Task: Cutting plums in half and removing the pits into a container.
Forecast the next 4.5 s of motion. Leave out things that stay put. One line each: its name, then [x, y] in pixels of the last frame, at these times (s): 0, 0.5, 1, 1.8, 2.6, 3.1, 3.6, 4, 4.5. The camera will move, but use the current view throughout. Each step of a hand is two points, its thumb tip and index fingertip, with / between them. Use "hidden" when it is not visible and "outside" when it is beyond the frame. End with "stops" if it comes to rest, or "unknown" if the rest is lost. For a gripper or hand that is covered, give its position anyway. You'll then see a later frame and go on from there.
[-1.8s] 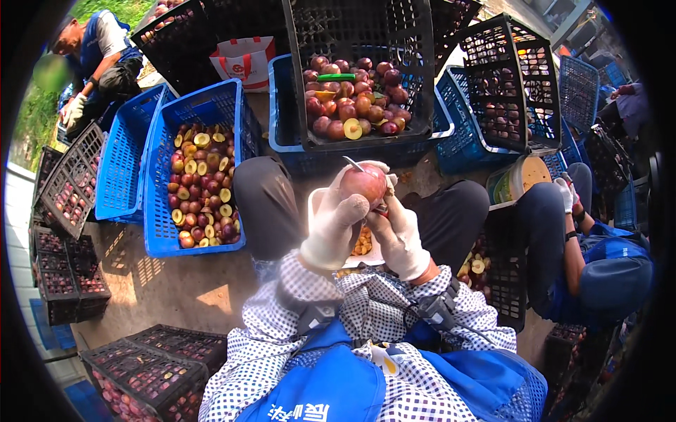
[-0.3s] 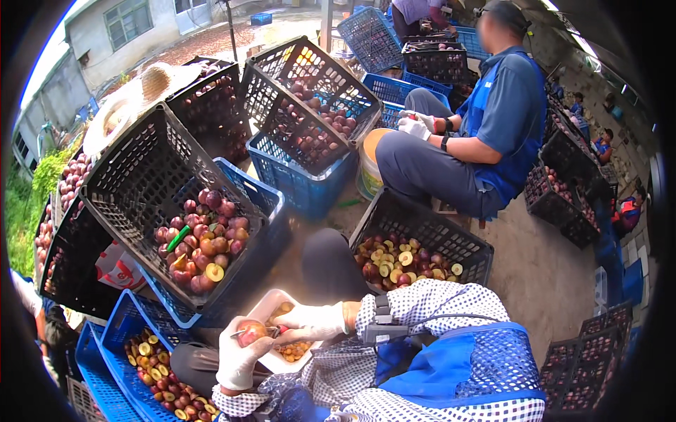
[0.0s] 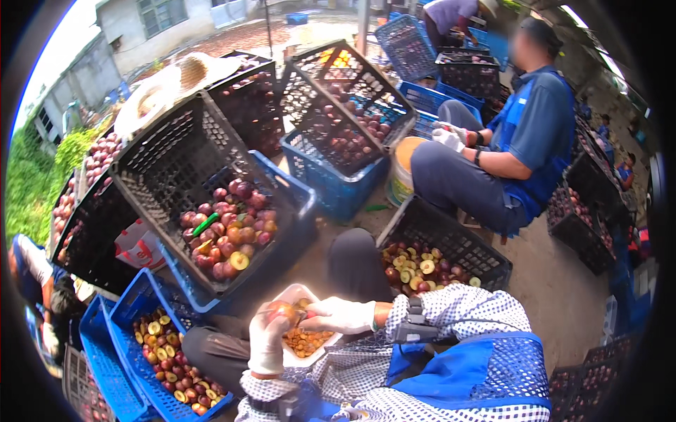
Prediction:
red-handled curved knife: [299, 313] [289, 266] [262, 262] [278, 250] [251, 294] [317, 228] [177, 256] [302, 149] [264, 188]
red-orange plum: [280, 314] [239, 311] [262, 286] [271, 282] [278, 303] [280, 300] [158, 351] hidden hidden
left hand: [282, 320]/[283, 306] [226, 310]/[246, 282] [246, 286]/[258, 273] [272, 289]/[268, 275] [243, 290]/[265, 275] [251, 293]/[282, 288] [226, 288]/[225, 279] [230, 227]/[226, 220] [250, 205]/[257, 203]
right hand: [303, 327]/[305, 327] [295, 290]/[290, 282] [254, 277]/[260, 275] [270, 258]/[272, 265] [253, 281]/[267, 280] [300, 227]/[300, 241] [175, 282]/[184, 285] [287, 160]/[289, 172] [263, 199]/[271, 194]

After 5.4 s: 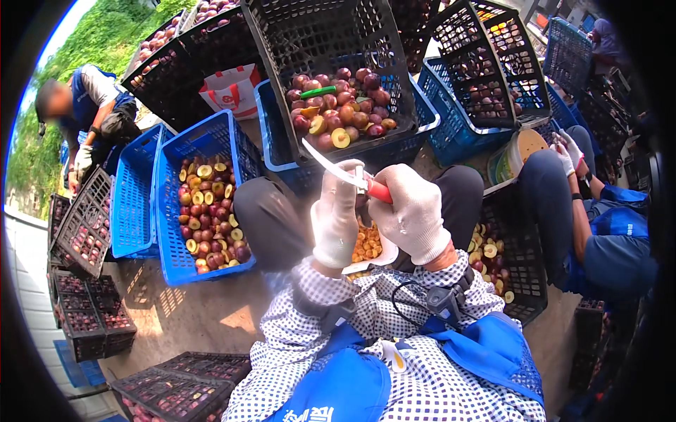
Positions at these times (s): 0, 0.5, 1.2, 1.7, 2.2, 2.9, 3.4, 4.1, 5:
red-handled curved knife: [361, 183] [381, 182] [348, 203] [360, 203] [363, 215] [359, 196] [364, 187] [340, 217] [404, 164]
red plum: [360, 200] [329, 199] [332, 208] [335, 210] [321, 196] [343, 193] [362, 196] [337, 203] [316, 176]
left hand: [341, 178]/[357, 171] [290, 190]/[339, 176] [306, 197]/[336, 191] [354, 216]/[335, 188] [310, 208]/[328, 174] [344, 200]/[351, 181] [381, 210]/[365, 186] [353, 216]/[350, 189] [325, 183]/[335, 159]
right hand: [378, 195]/[379, 182] [389, 201]/[382, 199] [352, 216]/[352, 206] [351, 230]/[349, 211] [372, 229]/[367, 223] [365, 223]/[357, 214] [372, 222]/[356, 211] [347, 228]/[340, 223] [403, 182]/[398, 190]

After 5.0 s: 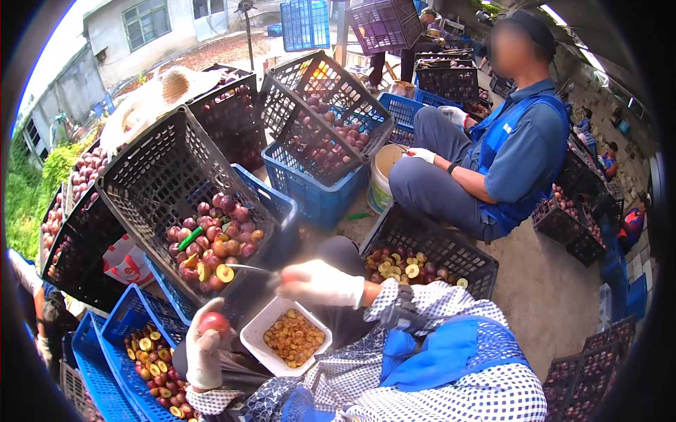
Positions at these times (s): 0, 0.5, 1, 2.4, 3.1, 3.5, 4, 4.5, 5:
red-handled curved knife: [272, 277] [231, 274] [244, 256] [267, 190] [249, 297] [253, 308] [287, 314] [274, 320] [271, 316]
red plum: [213, 326] [239, 306] [245, 300] hidden hidden hidden hidden hidden hidden
purple-red plum: hidden hidden hidden [219, 198] [243, 303] [249, 320] [240, 315] [243, 319] [246, 321]
left hand: [219, 331]/[221, 303] [241, 317]/[223, 285] [226, 284]/[250, 271] [208, 190]/[223, 192] [225, 294]/[244, 292] [230, 309]/[244, 310] [267, 326]/[224, 296] [236, 334]/[245, 301] [246, 327]/[253, 306]
right hand: [277, 294]/[283, 297] [234, 301]/[229, 287] [241, 260]/[247, 264] [264, 197]/[264, 208] [258, 311]/[266, 301] [258, 322]/[262, 319] [297, 311]/[324, 343] [281, 328]/[285, 322] [276, 329]/[267, 314]

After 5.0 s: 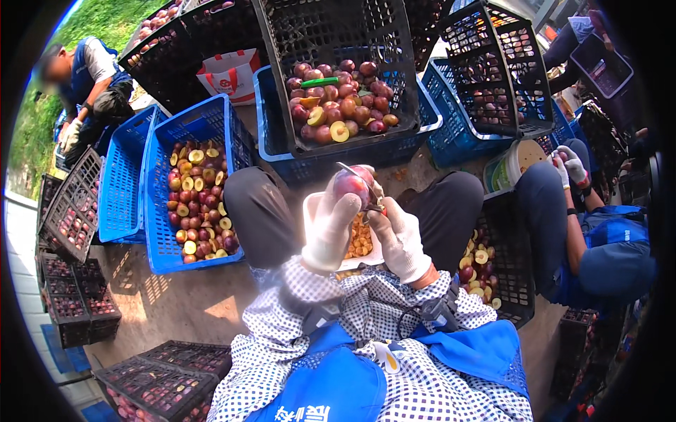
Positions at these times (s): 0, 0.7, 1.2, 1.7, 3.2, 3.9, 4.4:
red-handled curved knife: [373, 200] [362, 179] [361, 215] [365, 215] [367, 133] [425, 151] [364, 123]
purple-red plum: [353, 188] [356, 187] [347, 200] [348, 205] [366, 163] [376, 179] [183, 182]
left hand: [353, 194]/[368, 178] [373, 202]/[361, 171] [360, 207]/[355, 189] [368, 224]/[358, 197] [340, 150]/[365, 146] [328, 162]/[358, 186] [373, 116]/[365, 108]
right hand: [369, 216]/[369, 195] [366, 216]/[362, 197] [358, 221]/[357, 199] [361, 231]/[356, 221] [364, 139]/[375, 149] [413, 137]/[402, 148] [355, 131]/[351, 135]

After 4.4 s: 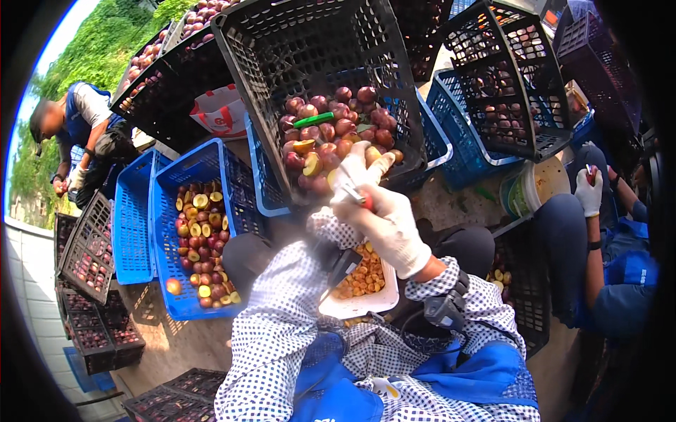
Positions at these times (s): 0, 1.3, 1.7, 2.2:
red-handled curved knife: [354, 194] [362, 237] [366, 240] [343, 277]
dark purple plum: hidden [350, 256] [354, 263] [349, 285]
left hand: [372, 163]/[364, 150] [325, 231]/[361, 227] [337, 240]/[370, 239] [333, 264]/[357, 264]
right hand: [344, 206]/[340, 208] [358, 257]/[363, 228] [358, 273]/[363, 246] [361, 294]/[373, 285]

